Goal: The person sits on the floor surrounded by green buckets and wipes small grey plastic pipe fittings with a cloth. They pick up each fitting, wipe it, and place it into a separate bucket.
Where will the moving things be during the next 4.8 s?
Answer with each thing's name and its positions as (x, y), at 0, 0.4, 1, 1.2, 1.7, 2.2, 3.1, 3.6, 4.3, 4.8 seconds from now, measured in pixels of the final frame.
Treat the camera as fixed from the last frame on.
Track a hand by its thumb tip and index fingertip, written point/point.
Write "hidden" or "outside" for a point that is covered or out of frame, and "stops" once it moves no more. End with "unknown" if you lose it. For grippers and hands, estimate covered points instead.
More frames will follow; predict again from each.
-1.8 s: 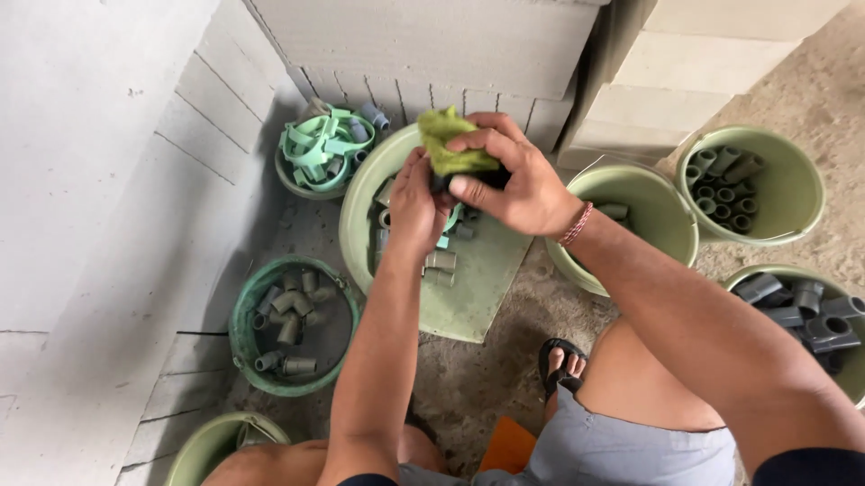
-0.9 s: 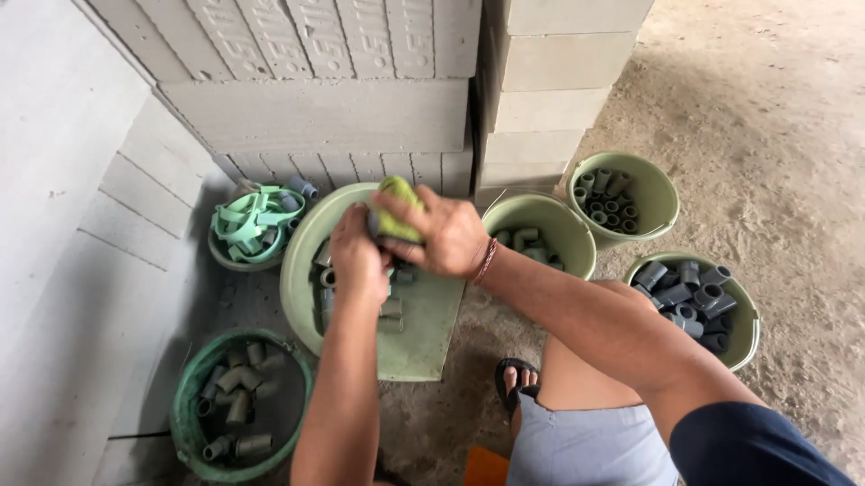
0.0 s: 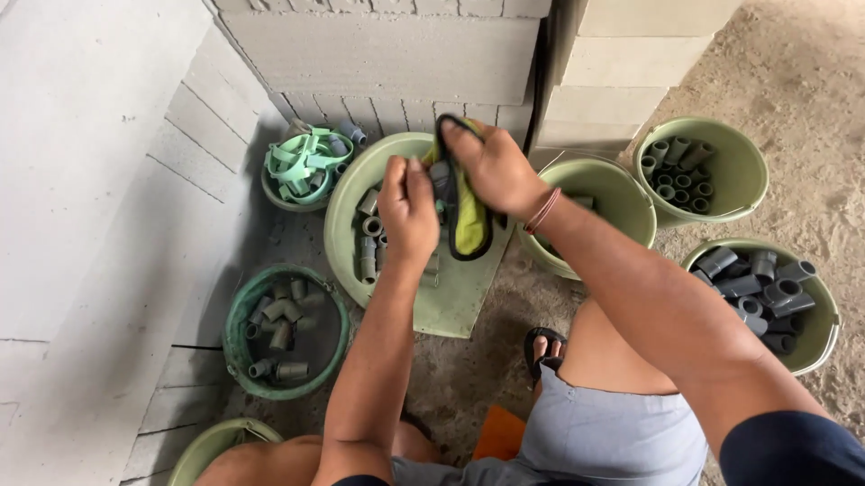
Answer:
yellow-green and black cloth: (464, 196) (451, 119) (461, 106) (438, 162) (460, 182) (469, 184) (460, 211) (820, 183) (799, 252) (651, 151)
dark grey pipe fitting: (439, 178) (420, 135) (440, 158) (430, 160) (405, 165) (414, 181) (435, 140) (851, 237) (798, 270) (798, 270)
left hand: (410, 158)/(419, 187) (426, 158)/(424, 163) (422, 156)/(424, 166) (398, 156)/(427, 169) (374, 155)/(399, 164) (378, 160)/(405, 174) (404, 152)/(446, 137) outside/(824, 126) (819, 214)/(795, 218) (614, 89)/(630, 96)
right hand: (444, 127)/(438, 142) (430, 173)/(437, 101) (476, 166)/(452, 102) (426, 209)/(420, 165) (453, 121)/(445, 119) (442, 128)/(451, 140) (448, 153)/(464, 115) outside (859, 295)/outside (647, 121)/(666, 106)

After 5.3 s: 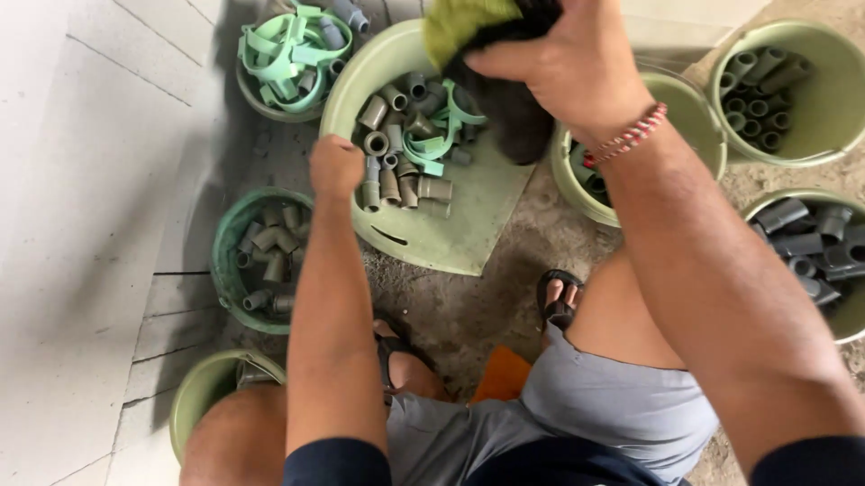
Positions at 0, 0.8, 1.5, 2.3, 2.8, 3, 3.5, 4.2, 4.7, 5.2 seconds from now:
yellow-green and black cloth: (493, 61) (465, 88) (477, 88) (462, 83) (471, 100) (485, 94) (468, 77) (544, 21) (485, 96) (462, 60)
dark grey pipe fitting: (372, 185) (372, 150) (373, 101) (402, 108) (434, 117) (465, 137) (458, 124) (448, 106) (451, 123) (447, 106)
left hand: (352, 148)/(354, 152) (370, 167)/(355, 140) (352, 107)/(333, 85) (418, 100)/(434, 108) (397, 64)/(419, 103) (421, 78)/(454, 123) (438, 94)/(452, 103) (409, 81)/(433, 98) (423, 104)/(444, 120) (410, 80)/(448, 87)
right hand: (473, 59)/outside (466, 111)/(463, 62) (474, 111)/(473, 52) (472, 103)/(475, 64) (484, 111)/(489, 24) (471, 41)/(470, 49) (448, 134)/(465, 24) outside (462, 101)/(477, 61) (440, 109)/(443, 48)

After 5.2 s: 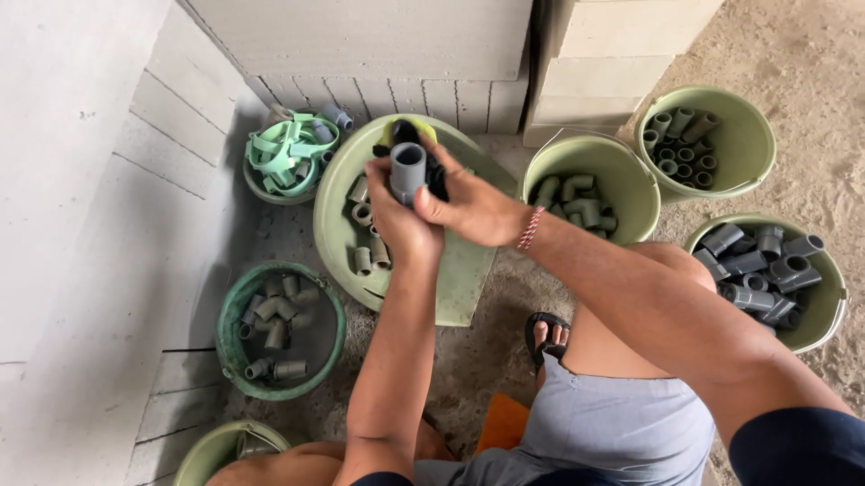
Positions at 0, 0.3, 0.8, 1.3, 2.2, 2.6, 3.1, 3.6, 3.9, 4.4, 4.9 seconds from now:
yellow-green and black cloth: (412, 138) (415, 166) (410, 188) (552, 159) (375, 163) (324, 236) (370, 245) (374, 236) (378, 209) (427, 183) (484, 209)
dark grey pipe fitting: (407, 171) (391, 179) (443, 112) (800, 176) (819, 297) stops
dark grey pipe fitting: (391, 162) (391, 162) (391, 162) (391, 162) (391, 162) (391, 162) (392, 166) (359, 187) (324, 173) (379, 192) (433, 210)
left hand: (379, 156)/(409, 158) (372, 162)/(399, 163) (495, 140)/(514, 146) (507, 121)/(524, 126) (319, 157)/(352, 141) (279, 229)/(293, 213) (341, 229)/(347, 232) (335, 202)/(336, 197) (313, 194)/(328, 184) (337, 185)/(372, 172) (410, 204)/(418, 196)
right hand: (396, 172)/(401, 132) (399, 200)/(409, 128) (407, 192)/(414, 147) (786, 177)/(823, 153) (665, 147)/(679, 131) (431, 151)/(430, 134) (407, 168)/(405, 167) (371, 168)/(373, 179) (342, 177)/(358, 162) (441, 202)/(428, 147) (459, 143)/(459, 166)

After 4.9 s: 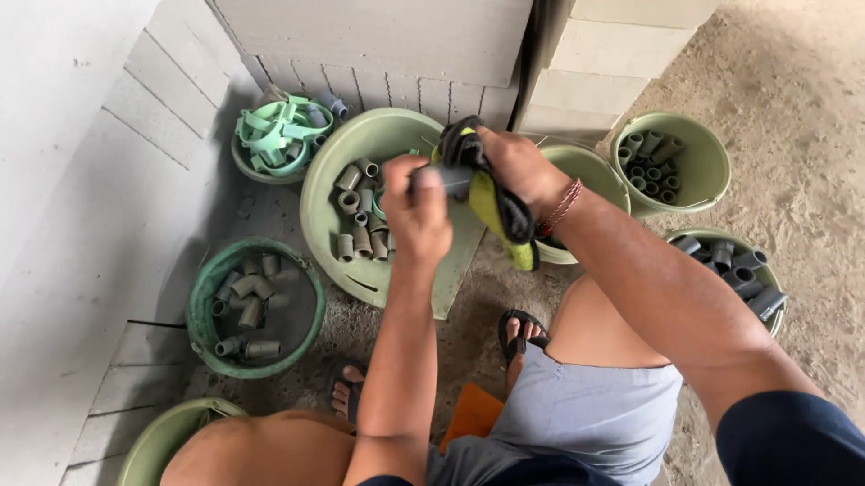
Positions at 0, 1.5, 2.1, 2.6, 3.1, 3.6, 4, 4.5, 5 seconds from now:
yellow-green and black cloth: (487, 189) (443, 150) (439, 143) (424, 169) (447, 208) (473, 214) (497, 209) (483, 212) (437, 186)
dark grey pipe fitting: (443, 181) (424, 143) (433, 178) (380, 163) (509, 98) (841, 278) (763, 322) hidden hidden
left hand: (424, 172)/(430, 167) (398, 168)/(418, 167) (413, 172)/(423, 165) (364, 182)/(386, 156) (401, 171)/(425, 175) (438, 181)/(462, 178) (467, 181)/(485, 176) (450, 183)/(467, 182) (426, 182)/(415, 170)
right hand: (471, 123)/(465, 149) (426, 197)/(443, 128) (449, 119)/(456, 145) (443, 189)/(423, 145) (474, 127)/(494, 93) (798, 275)/(827, 270) (739, 318)/(754, 314) (741, 308)/(779, 293) (513, 168)/(520, 112)

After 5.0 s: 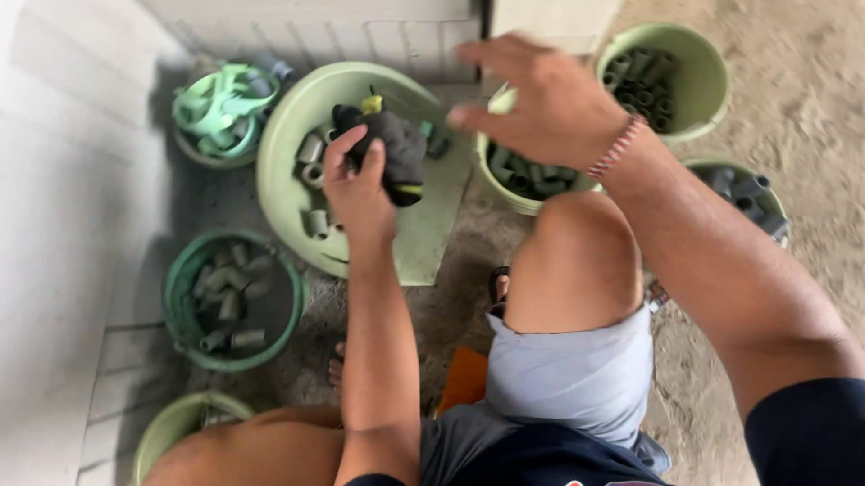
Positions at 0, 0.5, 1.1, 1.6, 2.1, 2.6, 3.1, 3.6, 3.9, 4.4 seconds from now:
yellow-green and black cloth: (388, 146) (396, 109) (425, 58) (421, 67) (394, 66) (333, 140) (371, 112) (339, 118) (399, 173) (332, 110)
grey pipe coupling: (319, 223) hidden hidden hidden (318, 156) (312, 144) (304, 128) (311, 144) (316, 139) hidden
left hand: (374, 143)/(360, 130) (293, 181)/(294, 172) (339, 198)/(336, 193) (333, 215)/(330, 212) (328, 169)/(307, 145) (312, 133)/(294, 107) (276, 141)/(293, 121) (286, 137)/(309, 120) (301, 136)/(306, 124) (321, 135)/(343, 141)
right hand: (460, 117)/(461, 46) (379, 105)/(392, 73) (428, 27)/(433, 17) (430, 38)/(460, 30) (393, 38)/(379, 19) (337, 173)/(308, 97) (332, 43)/(333, 90) (336, 126)/(329, 119) (346, 145)/(357, 143) (343, 135)/(326, 107)

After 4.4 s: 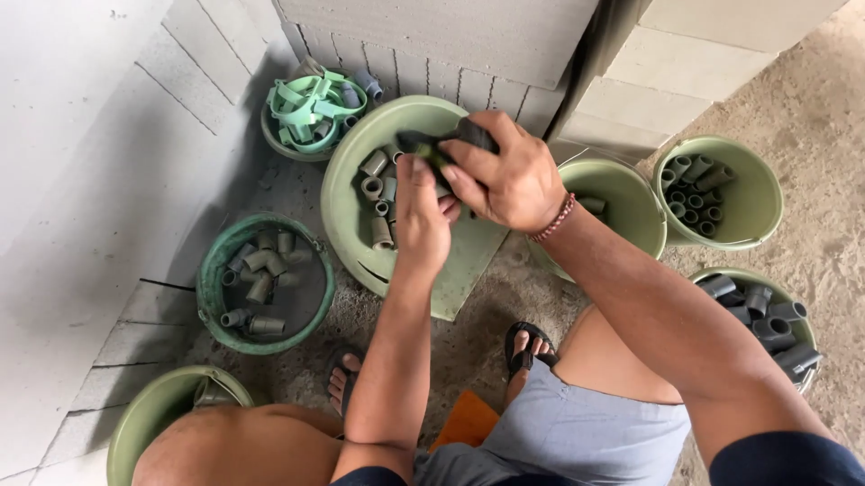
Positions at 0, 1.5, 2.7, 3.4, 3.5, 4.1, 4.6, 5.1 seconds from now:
yellow-green and black cloth: (446, 151) (479, 212) (436, 237) (410, 249) (410, 245) (414, 258) (410, 238) (486, 232)
grey pipe coupling: hidden (474, 153) (670, 197) hidden hidden hidden hidden hidden
grey pipe coupling: (398, 155) (398, 155) (398, 155) (398, 155) (398, 155) (397, 157) (430, 139) (654, 168)
left hand: (425, 168)/(440, 178) (476, 182)/(460, 156) (435, 211)/(425, 208) (392, 225)/(388, 222) (388, 227)/(382, 214) (406, 224)/(403, 246) (395, 213)/(395, 215) (485, 194)/(484, 191)
right hand: (450, 175)/(440, 147) (458, 163)/(468, 133) (663, 194)/(675, 191) (480, 129)/(480, 115) (438, 145)/(437, 132) (396, 164)/(403, 156) (434, 124)/(438, 129) (672, 166)/(649, 163)

